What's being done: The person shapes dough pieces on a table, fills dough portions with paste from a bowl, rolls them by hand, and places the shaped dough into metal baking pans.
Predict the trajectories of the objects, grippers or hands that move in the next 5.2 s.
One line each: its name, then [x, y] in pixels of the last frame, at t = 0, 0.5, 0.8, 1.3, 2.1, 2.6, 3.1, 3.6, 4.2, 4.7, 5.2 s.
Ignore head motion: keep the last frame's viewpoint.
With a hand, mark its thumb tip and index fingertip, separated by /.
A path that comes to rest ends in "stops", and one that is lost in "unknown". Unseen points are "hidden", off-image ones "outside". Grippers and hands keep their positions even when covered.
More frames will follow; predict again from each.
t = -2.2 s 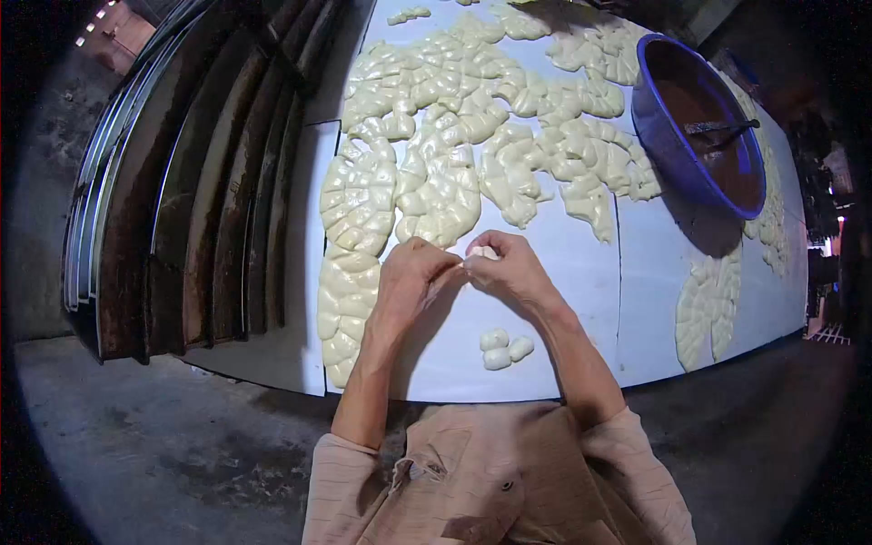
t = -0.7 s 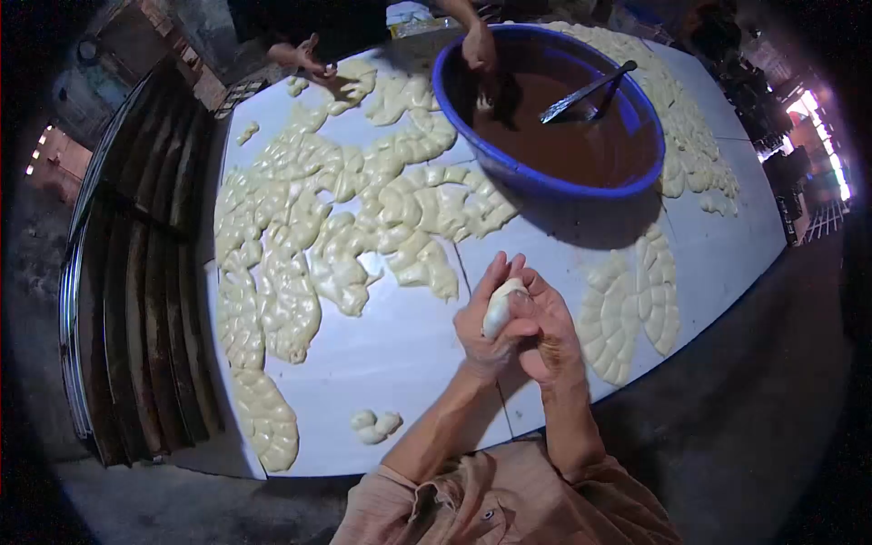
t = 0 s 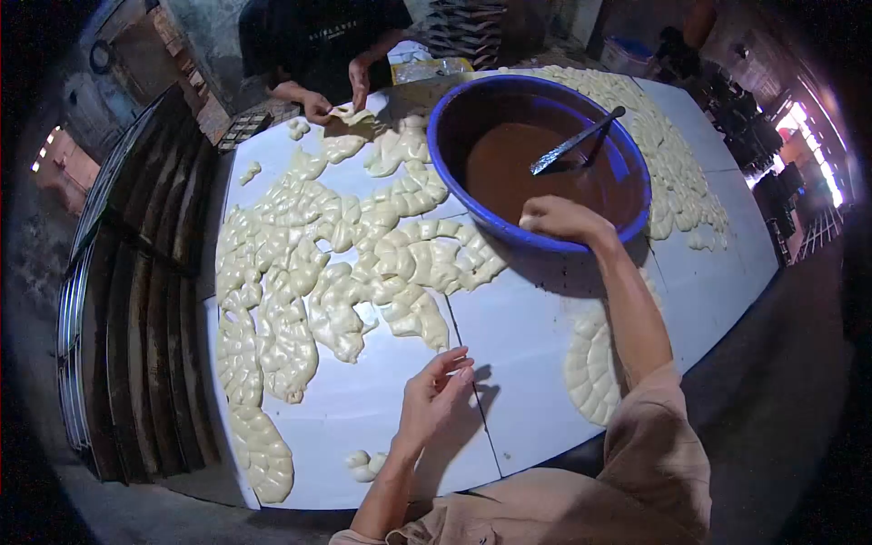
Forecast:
small pale dough piece: [529, 222] [457, 330] [390, 371] [362, 400] [359, 413] [358, 429] [383, 451] stops
small pale dough piece: hidden hidden hidden hidden hidden hidden hidden hidden [417, 323] [455, 319] [462, 354]
left hand: [468, 372]/[464, 350] [423, 336]/[452, 330] [363, 380]/[373, 374] [333, 392]/[339, 383] [340, 423]/[346, 408] [336, 431]/[346, 422] [360, 484]/[342, 449] [366, 488]/[348, 447] [394, 352]/[391, 320] [438, 327]/[442, 303] [439, 340]/[446, 323]
right hand: [525, 225]/[529, 227] [448, 302]/[443, 292] [385, 396]/[379, 354] [341, 400]/[340, 390] [347, 433]/[346, 411] [344, 441]/[346, 428] [382, 460]/[382, 452] [374, 462]/[368, 442] [431, 334]/[444, 324] [447, 319]/[460, 306] [462, 348]/[460, 343]

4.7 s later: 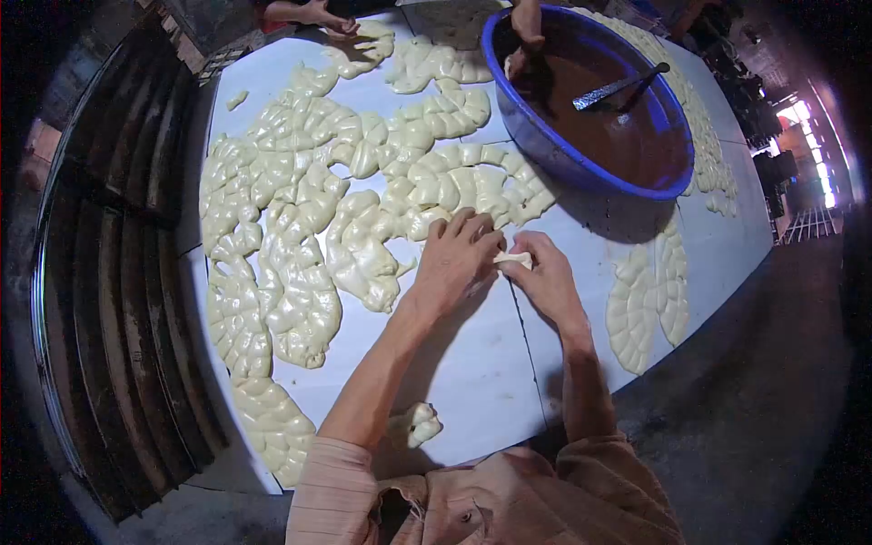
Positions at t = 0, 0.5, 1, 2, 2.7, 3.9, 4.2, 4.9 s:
small pale dough piece: [514, 259] [535, 302] [549, 315] [638, 199] [603, 146] [436, 387] [441, 392] [448, 419]
left hand: [491, 267]/[498, 240] [491, 282]/[500, 264] [547, 337]/[536, 310] [611, 303]/[560, 242] [559, 305]/[546, 278] [421, 360]/[429, 345] [433, 387]/[439, 368] [411, 411]/[394, 380]
right hand: [506, 259]/[517, 245] [536, 294]/[532, 288] [549, 307]/[542, 292] [653, 172]/[643, 171] [597, 140]/[591, 140] [438, 387]/[429, 371] [450, 397]/[451, 375] [467, 417]/[462, 403]

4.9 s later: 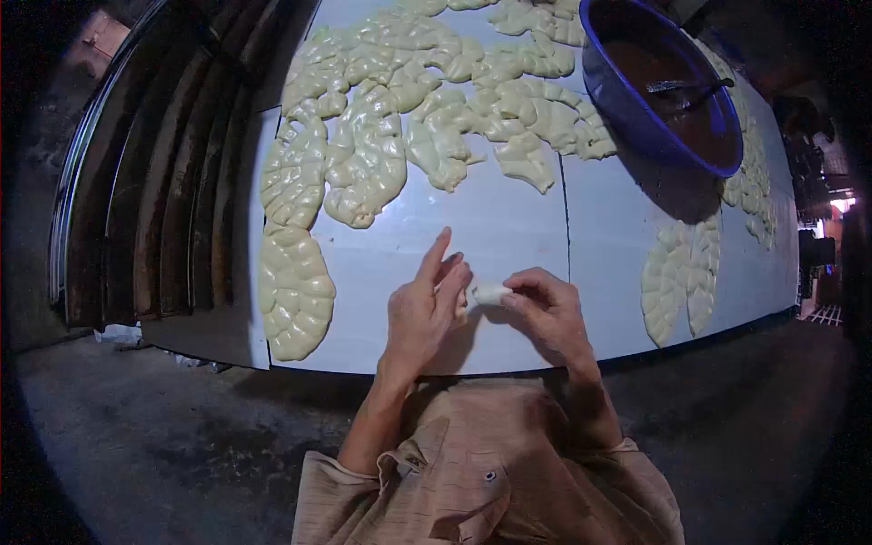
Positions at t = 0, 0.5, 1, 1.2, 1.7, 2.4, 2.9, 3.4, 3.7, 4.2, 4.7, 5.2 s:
small pale dough piece: hidden hidden [539, 173] [541, 177] [562, 204] [584, 201] [618, 223] [597, 215] [625, 209] [680, 140] [645, 127] [625, 142]
left hand: [457, 266]/[447, 236] [452, 268]/[440, 234] [526, 152]/[543, 138] [527, 154]/[541, 147] [528, 148]/[531, 146] [566, 193]/[562, 193] [551, 191]/[564, 168] [596, 224]/[588, 206] [644, 214]/[604, 141] [662, 212]/[615, 152] [608, 207]/[597, 193] [606, 162]/[613, 161]
right hand: [507, 300]/[503, 286] [546, 213]/[552, 206] [539, 157]/[550, 159] [542, 160]/[551, 156] [573, 189]/[579, 197] [577, 202]/[579, 183] [623, 217]/[618, 201] [607, 214]/[608, 208] [632, 209]/[641, 191] [703, 128]/[696, 118] [642, 128]/[641, 129] [644, 107]/[635, 108]

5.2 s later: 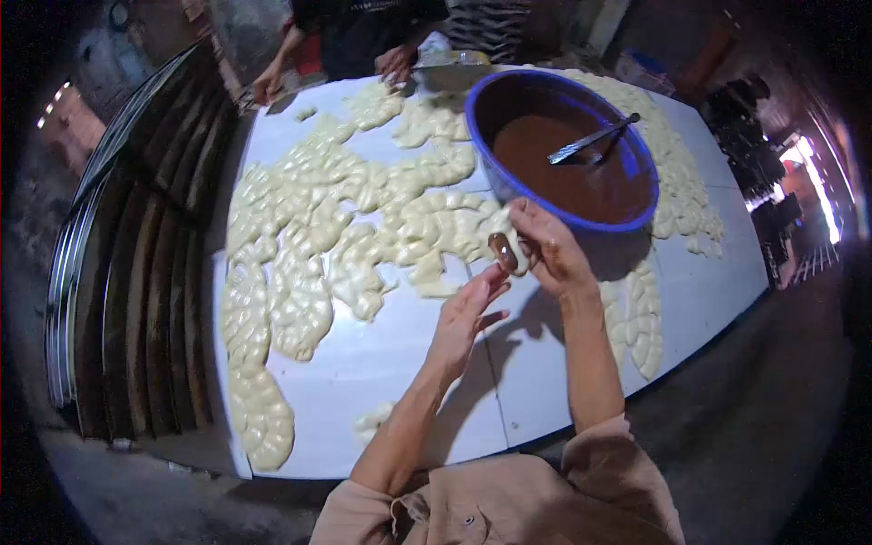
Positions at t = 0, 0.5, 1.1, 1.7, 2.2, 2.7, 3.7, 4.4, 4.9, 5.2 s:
small pale dough piece: [508, 247] [417, 317] [389, 346] [400, 369] [398, 408] [406, 399] stops
small pale dough piece: hidden hidden hidden hidden hidden [422, 279] [462, 280] [462, 285] [503, 290] [493, 318]
left hand: [482, 281]/[498, 270] [392, 329]/[399, 319] [368, 344]/[374, 336] [378, 369]/[388, 356] [380, 420]/[380, 410] [379, 359]/[370, 331] [445, 286]/[446, 256] [445, 296]/[441, 294] [463, 331]/[456, 272] [484, 324]/[478, 309]
right hand: [514, 212]/[508, 214] [410, 350]/[405, 317] [382, 377]/[375, 352] [385, 377]/[390, 358] [403, 408]/[400, 400] [427, 298]/[438, 273] [455, 286]/[459, 279] [452, 290]/[457, 288] [517, 301]/[507, 272] [487, 312]/[488, 304]

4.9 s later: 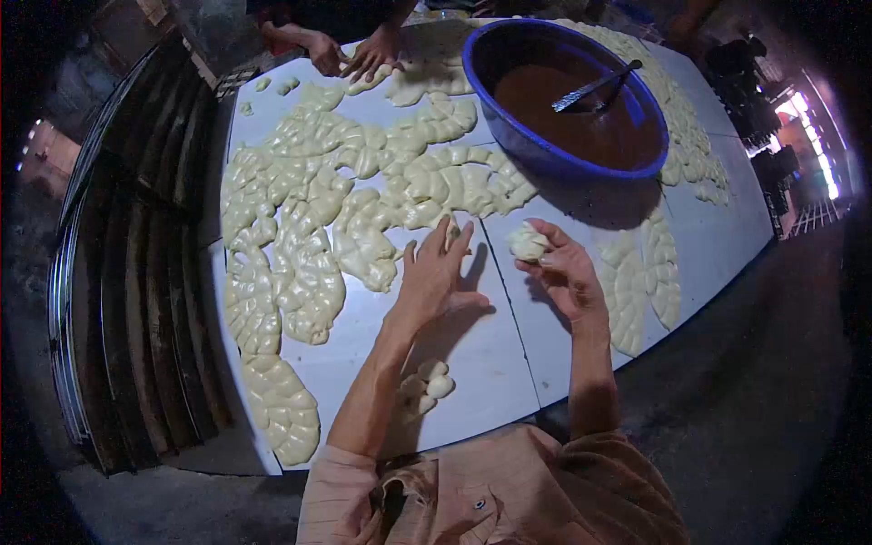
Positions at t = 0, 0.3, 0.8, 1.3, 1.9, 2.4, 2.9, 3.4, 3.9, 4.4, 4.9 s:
small pale dough piece: [527, 244] [518, 275] [564, 265] [598, 138] [589, 149] [489, 271] [457, 303] [452, 322] [470, 354] [454, 367] [454, 367]
small pale dough piece: hidden hidden hidden hidden hidden hidden hidden hidden [448, 243] [448, 243] [472, 247]
left hand: [486, 292]/[473, 229] [511, 282]/[501, 266] [584, 272]/[543, 214] [559, 262]/[544, 234] [548, 232]/[546, 222] [475, 273]/[479, 265] [442, 287]/[449, 279] [445, 324]/[454, 305] [417, 346]/[402, 320] [419, 362]/[403, 340] [439, 241]/[435, 210]
right hand: [544, 255]/[530, 224] [513, 269]/[511, 261] [563, 269]/[560, 257] [600, 131]/[594, 127] [584, 119]/[578, 125] [494, 297]/[488, 251] [462, 312]/[453, 291] [450, 326]/[459, 315] [476, 361]/[470, 344] [464, 301]/[469, 280] [479, 240]/[471, 238]

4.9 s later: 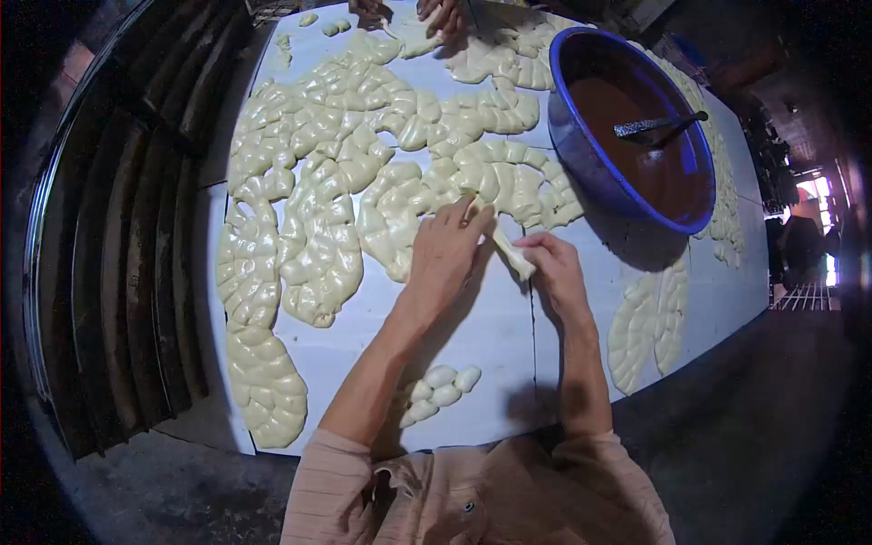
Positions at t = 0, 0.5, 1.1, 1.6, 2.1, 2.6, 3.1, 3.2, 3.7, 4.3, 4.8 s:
small pale dough piece: [515, 259] [508, 251] [515, 321] [451, 349] [439, 358] [482, 371] [470, 335] [467, 338] [500, 317] [648, 175] [631, 164]
left hand: [484, 245]/[489, 211] [493, 250]/[500, 241] [514, 340]/[508, 296] [434, 371]/[423, 345] [416, 375]/[417, 352] [407, 345]/[387, 303] [420, 357]/[386, 304] [448, 372]/[413, 316] [475, 316]/[430, 256] [563, 302]/[542, 257] [538, 302]/[530, 278]
right hand: [526, 254]/[515, 249] [508, 267]/[509, 257] [530, 326]/[528, 302] [440, 366]/[435, 335] [426, 373]/[428, 354] [502, 378]/[478, 349] [469, 343]/[473, 317] [467, 344]/[467, 319] [497, 323]/[508, 288] [659, 159]/[651, 161] [625, 151]/[620, 155]

